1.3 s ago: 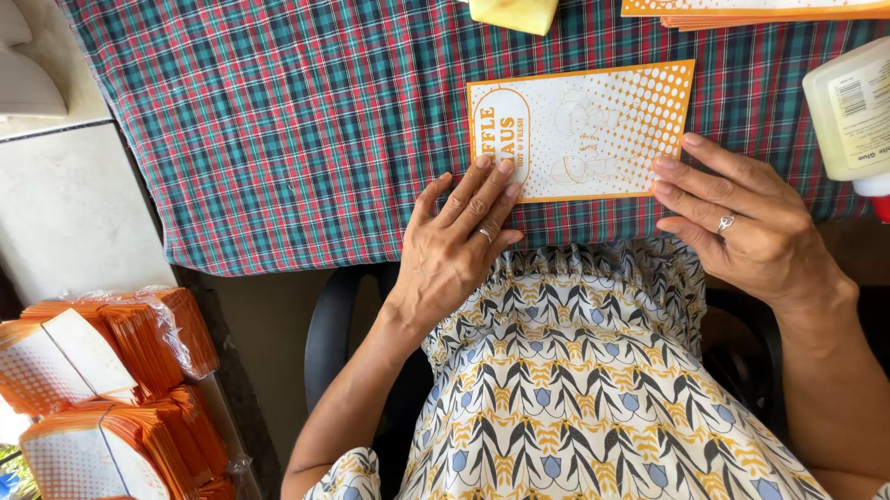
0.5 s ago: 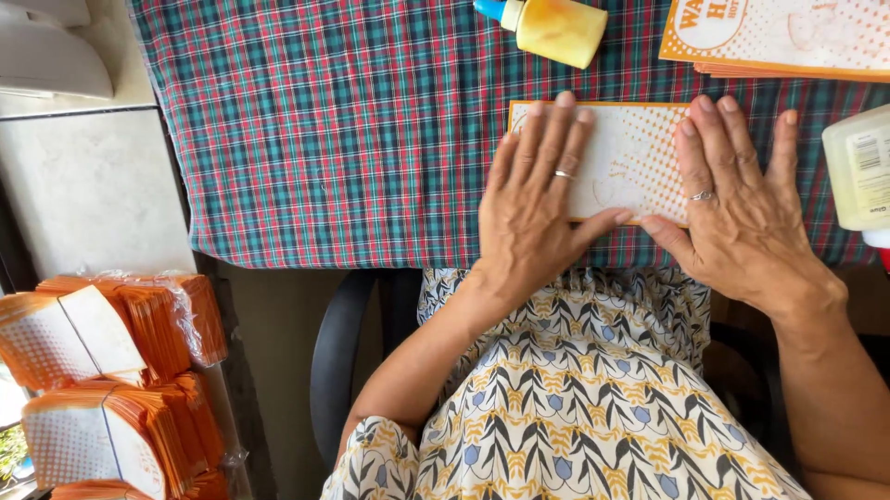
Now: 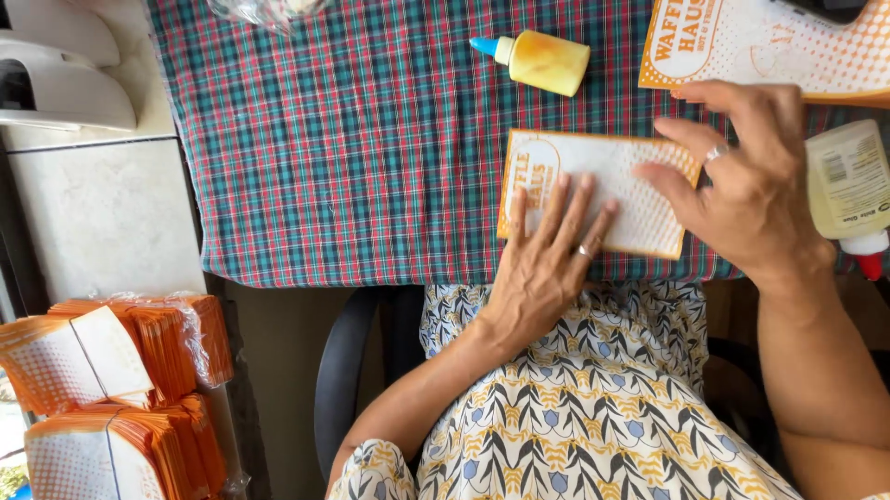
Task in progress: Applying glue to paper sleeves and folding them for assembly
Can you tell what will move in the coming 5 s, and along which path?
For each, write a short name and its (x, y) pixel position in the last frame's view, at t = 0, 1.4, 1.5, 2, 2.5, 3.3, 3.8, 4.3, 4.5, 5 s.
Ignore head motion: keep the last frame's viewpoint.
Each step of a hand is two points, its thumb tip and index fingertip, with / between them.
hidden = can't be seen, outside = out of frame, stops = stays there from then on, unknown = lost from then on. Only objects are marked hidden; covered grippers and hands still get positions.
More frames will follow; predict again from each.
orange and white paper sleeve: (601, 192) (441, 105) stops
orange and white paper sleeve: (772, 49) (814, 41) (814, 42) (678, 164) (687, 162) (690, 182) (626, 146) (599, 126) (594, 120) (605, 161)
orange and white paper sleeve: hidden hidden hidden (620, 117) (670, 160) stops
large glue bottle with red tip: (850, 186) (850, 186) (850, 186) (850, 186) (850, 186) (850, 186) (850, 186) (858, 188) (861, 189) (834, 160)
left hand: (569, 259)/(611, 204) (533, 107)/(530, 84) (543, 109)/(546, 83) (600, 227)/(603, 203) (611, 232)/(601, 213) (586, 198)/(577, 192) (593, 186)/(584, 171) (583, 198)/(608, 169) (571, 202)/(598, 169) (615, 194)/(623, 130)
right hand: (627, 166)/(665, 122) (761, 72)/(742, 66) (783, 67)/(747, 72) (614, 231)/(617, 204) (783, 192)/(774, 181) (704, 225)/(714, 194) (660, 218)/(694, 167) unknown

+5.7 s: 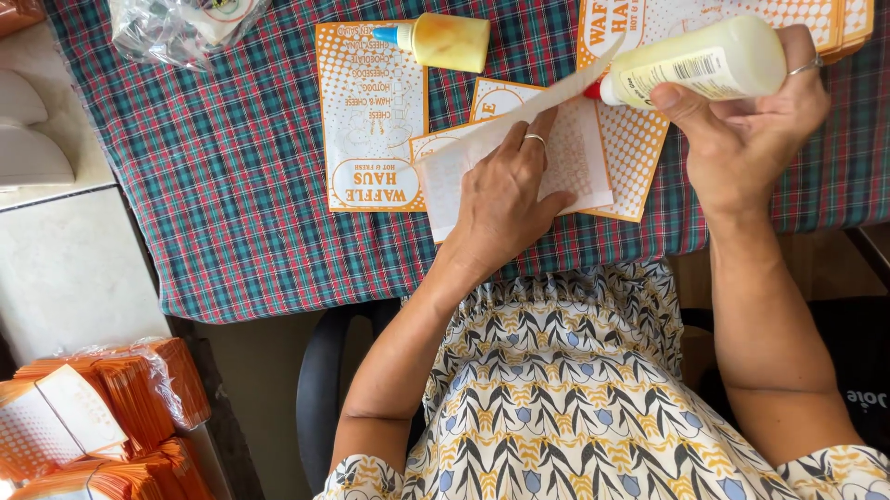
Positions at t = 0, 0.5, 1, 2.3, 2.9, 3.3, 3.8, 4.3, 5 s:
orange and white paper sleeve: (512, 153) (509, 149) (504, 172) (510, 161) (510, 162) (510, 160) (510, 161) (511, 161) (517, 162)
large glue bottle with red tip: (691, 68) (707, 165) (640, 198) (767, 140) (772, 151) stops
left hand: (567, 197)/(548, 127) (569, 197)/(545, 107) (549, 156)/(558, 156) (457, 241)/(458, 232) (454, 236)/(459, 222) (456, 234)/(459, 219) (450, 237)/(452, 220) (432, 226)/(444, 212) (461, 163)/(420, 128)
right hand: (657, 88)/(734, 60) (679, 184)/(740, 152) (622, 212)/(678, 192) (772, 145)/(752, 157) (605, 191)/(591, 194) (605, 191)/(591, 189) (596, 185)/(604, 188) (624, 204)/(585, 119) (614, 207)/(585, 104)

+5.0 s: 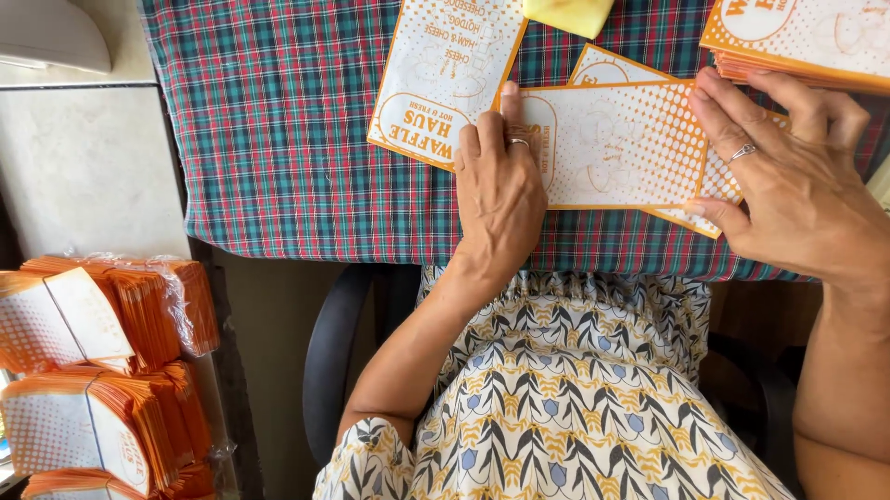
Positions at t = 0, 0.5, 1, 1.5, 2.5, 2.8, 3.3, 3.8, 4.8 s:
orange and white paper sleeve: (605, 146) (613, 145) (591, 219) (452, 34) (439, 61) stops
orange and white paper sleeve: (681, 139) (681, 139) (681, 139) (681, 139) (748, 155) (758, 176) (754, 158) (700, 145) (679, 152)
large glue bottle with red tip: (882, 183) (882, 183) (882, 183) (882, 183) (882, 183) outside outside outside outside
small yellow bottle with blue tip: (565, 15) (565, 15) outside outside (522, 9) stops
left hand: (535, 136)/(504, 87) (552, 150)/(553, 109) (511, 233)/(561, 211) (398, 44)/outside (634, 203)/(656, 195) (661, 212)/(649, 195) (659, 212)/(698, 208) (670, 185)/(692, 97) (668, 197)/(678, 102)
right hand: (692, 214)/(696, 95) (732, 197)/(721, 130) (575, 65)/outside outside outside outside outside (876, 144)/outside (828, 179)/outside

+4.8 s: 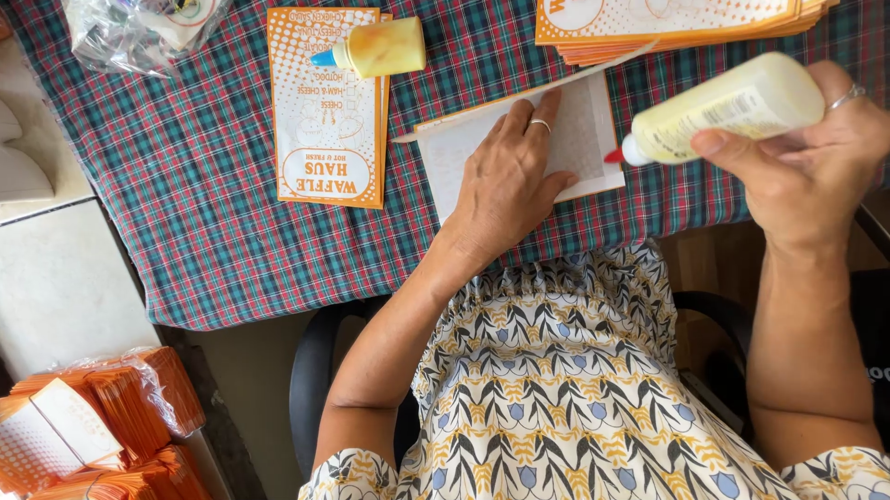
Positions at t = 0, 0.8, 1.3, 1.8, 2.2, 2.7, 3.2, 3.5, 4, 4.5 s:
orange and white paper sleeve: (517, 144) (513, 146) (504, 154) (516, 148) (520, 150) (519, 148) (520, 151) (525, 152) (524, 152) (525, 241)
large glue bottle with red tip: (723, 111) (603, 184) (696, 135) (763, 117) stops
left hand: (573, 180)/(549, 95) (544, 133)/(559, 134) (509, 156)/(528, 165) (468, 228)/(471, 218) (457, 229)/(468, 213) (453, 237)/(469, 216) (467, 220)/(465, 220) (535, 159)/(535, 104) (432, 169)/(415, 120) (496, 266)/(516, 221)
right hand: (699, 129)/(762, 104) (591, 197)/(629, 174) (700, 161)/(754, 97) (764, 113)/(770, 105) (603, 186)/(597, 185) (601, 184)/(598, 182) (620, 191)/(601, 97) (623, 192)/(598, 88) (615, 200)/(601, 84) (476, 84)/(465, 33)

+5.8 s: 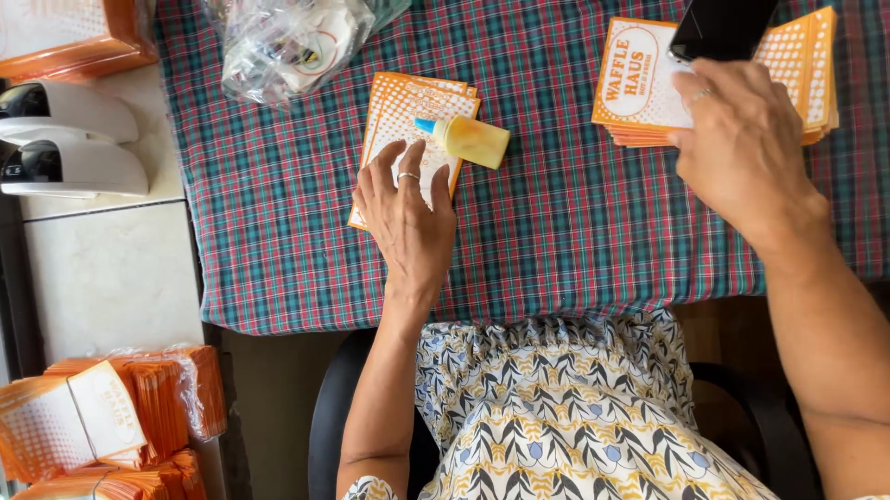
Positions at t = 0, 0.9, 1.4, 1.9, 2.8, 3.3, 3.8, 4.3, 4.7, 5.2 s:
orange and white paper sleeve: (698, 78) (591, 213) (602, 209) (619, 198) (586, 205) stops
left hand: (440, 164)/(421, 144) (548, 256)/(559, 244) (574, 247)/(574, 247) (590, 227)/(576, 244) (614, 228)/(628, 184) (647, 221)/(651, 197) (636, 267)/(649, 193) (639, 268)/(650, 192) (639, 267)/(651, 192) (624, 252)/(612, 180)
right hand: (678, 138)/(684, 72) (694, 210)/(688, 190) (721, 228)/(714, 208) (755, 207)/(798, 179) (700, 237)/(707, 220) (675, 248)/(676, 257) (665, 244)/(674, 237) (662, 255)/(676, 237) (657, 268)/(681, 235) (777, 223)/(821, 185)

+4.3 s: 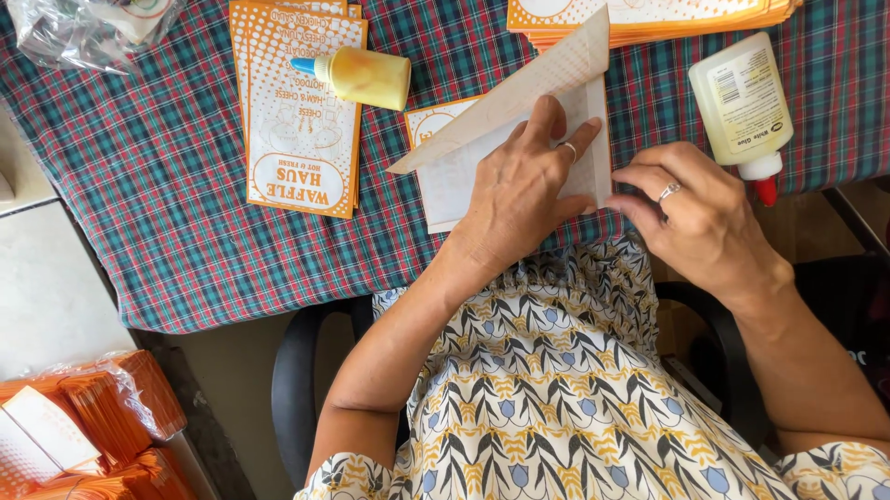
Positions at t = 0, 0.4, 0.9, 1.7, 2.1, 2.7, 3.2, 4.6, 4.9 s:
large glue bottle with red tip: (741, 106) (741, 106) (763, 104) (709, 70) (704, 96) (717, 171) (603, 194) (718, 119) (718, 119)
left hand: (588, 209)/(592, 118) (587, 208)/(593, 118) (570, 191)/(546, 108) (572, 216)/(535, 93) (569, 235)/(535, 98) (562, 197)/(532, 122) (522, 142)/(544, 116) (443, 222)/(460, 208) (442, 225)/(461, 207)
right hand: (607, 194)/(620, 172) (604, 209)/(626, 169) (740, 137)/(792, 82) (684, 91)/(737, 68) (685, 120)/(734, 96) (697, 190)/(752, 167) (593, 209)/(626, 197) (590, 190)/(582, 188) (592, 187)/(586, 185)

